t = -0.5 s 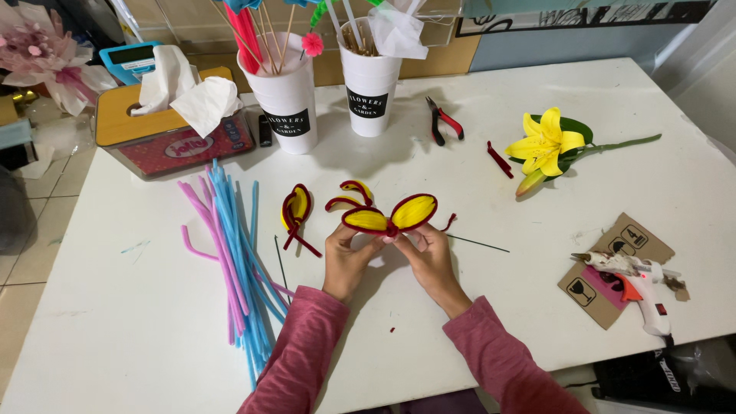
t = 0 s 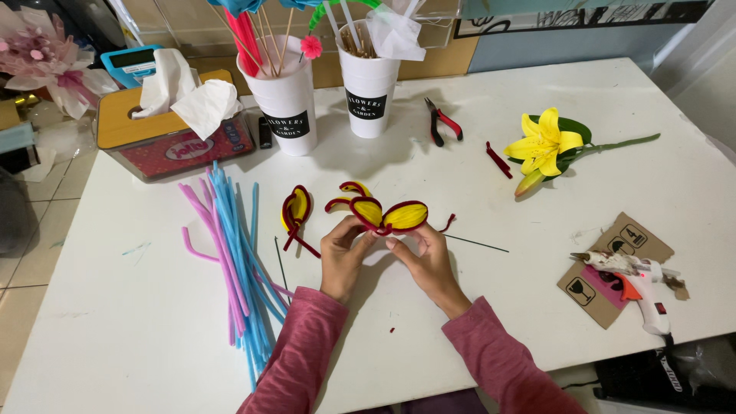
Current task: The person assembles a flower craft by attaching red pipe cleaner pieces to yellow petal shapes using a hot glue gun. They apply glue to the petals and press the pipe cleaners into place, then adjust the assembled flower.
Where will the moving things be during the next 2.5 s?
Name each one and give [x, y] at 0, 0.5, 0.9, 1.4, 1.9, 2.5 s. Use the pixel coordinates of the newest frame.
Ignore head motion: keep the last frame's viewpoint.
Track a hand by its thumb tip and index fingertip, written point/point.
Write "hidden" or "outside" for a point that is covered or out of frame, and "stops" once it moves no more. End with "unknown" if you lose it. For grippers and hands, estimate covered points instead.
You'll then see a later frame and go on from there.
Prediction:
right hand: [385, 242]/[387, 224] [395, 236]/[397, 216] [384, 243]/[393, 229] [407, 233]/[422, 194] [400, 231]/[403, 226] [395, 229]/[397, 225]

